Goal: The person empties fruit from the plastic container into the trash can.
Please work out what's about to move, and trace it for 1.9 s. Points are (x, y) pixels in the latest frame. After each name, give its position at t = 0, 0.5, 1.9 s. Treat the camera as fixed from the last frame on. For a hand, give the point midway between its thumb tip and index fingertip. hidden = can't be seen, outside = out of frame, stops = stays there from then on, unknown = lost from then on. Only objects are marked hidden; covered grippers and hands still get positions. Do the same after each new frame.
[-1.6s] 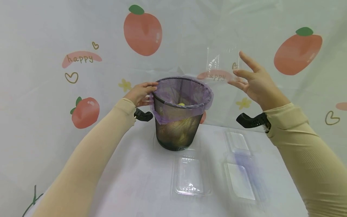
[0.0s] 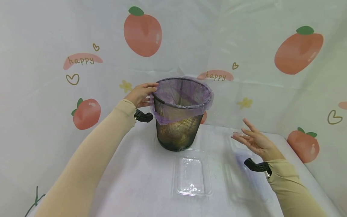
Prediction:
clear plastic clamshell container: (228, 124) (218, 133) (209, 139)
right hand: (243, 123) (229, 131) (224, 139)

